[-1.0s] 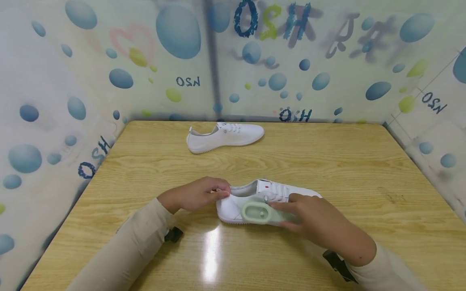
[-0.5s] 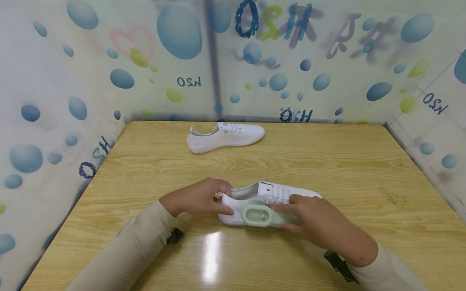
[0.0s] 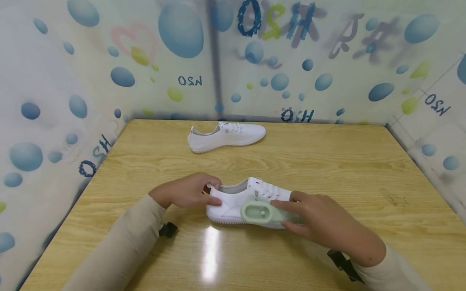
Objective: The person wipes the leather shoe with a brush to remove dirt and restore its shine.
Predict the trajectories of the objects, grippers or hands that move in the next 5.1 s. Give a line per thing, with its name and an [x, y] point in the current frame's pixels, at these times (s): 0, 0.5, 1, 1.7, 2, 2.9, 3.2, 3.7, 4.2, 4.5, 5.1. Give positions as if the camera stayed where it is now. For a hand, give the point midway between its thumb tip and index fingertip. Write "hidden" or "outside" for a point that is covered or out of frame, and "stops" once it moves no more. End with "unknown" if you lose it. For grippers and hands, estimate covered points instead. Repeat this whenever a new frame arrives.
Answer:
light green shoe brush: [267, 213] [281, 195] [277, 200] [277, 201] [276, 200] [279, 201] [278, 201] [287, 202] [285, 202] [290, 201] [289, 202]
right hand: [273, 214] [286, 199] [280, 201] [280, 201] [275, 201] [277, 202] [277, 203] [286, 202] stops

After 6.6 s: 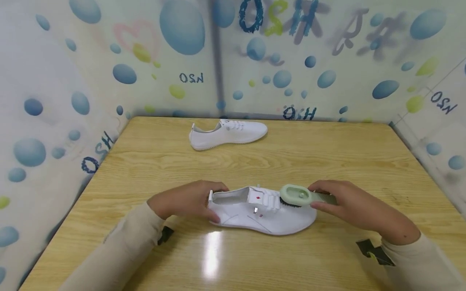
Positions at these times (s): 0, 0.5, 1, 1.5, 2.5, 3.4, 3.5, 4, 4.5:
white leather shoe: [262, 211] [262, 211] [255, 203] [255, 199] stops
light green shoe brush: [306, 197] [306, 195] [307, 208] [306, 190] [308, 192] [306, 193] [308, 198] [297, 195] [303, 191]
left hand: [222, 211] [220, 212] [214, 202] stops
right hand: [304, 199] [300, 194] [299, 204] [301, 191] [302, 192] [300, 192] [301, 195] [291, 194] [298, 191]

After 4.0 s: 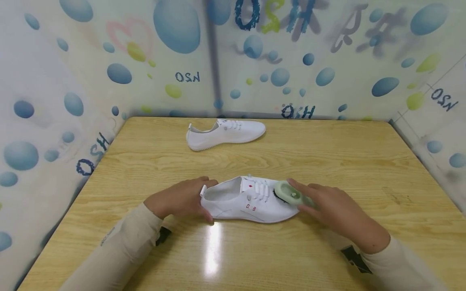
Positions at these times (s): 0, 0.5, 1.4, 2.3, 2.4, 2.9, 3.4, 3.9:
light green shoe brush: [296, 196] [301, 192] [300, 189] [295, 197] [296, 192] [305, 192] [297, 199] [307, 192]
right hand: [289, 195] [297, 192] [296, 188] [291, 196] [292, 193] [300, 194] [292, 197] [301, 193]

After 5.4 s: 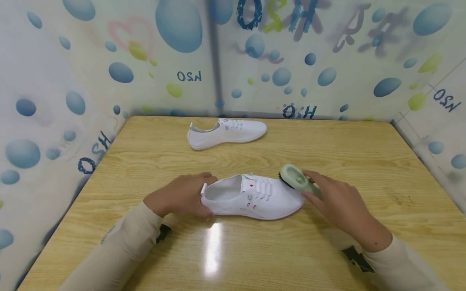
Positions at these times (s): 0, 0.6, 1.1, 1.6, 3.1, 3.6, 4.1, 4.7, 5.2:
light green shoe brush: [300, 181] [300, 173] [298, 181] [293, 181] [241, 189] [261, 188] [271, 187] [239, 190] [265, 188]
left hand: [213, 204] [220, 196] [219, 194] [219, 180] [211, 184] stops
right hand: [300, 183] [301, 175] [296, 182] [293, 183] [242, 190] [262, 191] [282, 192] [248, 193] [275, 190]

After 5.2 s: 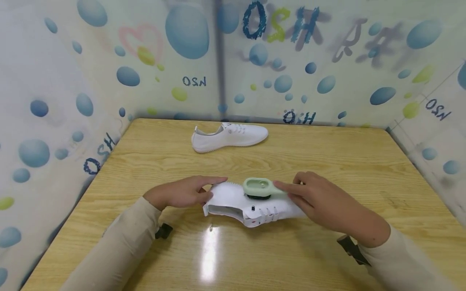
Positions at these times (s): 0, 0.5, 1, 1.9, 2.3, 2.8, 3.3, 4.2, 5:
light green shoe brush: [269, 189] [264, 189] [250, 189] [249, 188] [251, 189] [278, 185] [267, 185] [269, 184] [281, 184]
right hand: [278, 191] [272, 192] [259, 192] [258, 194] [260, 195] [287, 190] [275, 190] [277, 188] [291, 188]

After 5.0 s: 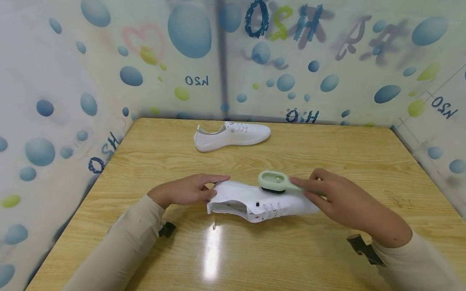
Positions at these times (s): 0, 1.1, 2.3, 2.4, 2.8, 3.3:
white leather shoe: [261, 201] [262, 200] [265, 188] stops
light green shoe brush: [284, 184] [280, 167] [311, 169] [313, 170] [319, 176] [323, 182]
left hand: [219, 186] [223, 185] [223, 170] [222, 172] [222, 187] [221, 190]
right hand: [294, 187] [289, 174] [318, 173] [320, 174] [325, 179] [325, 189]

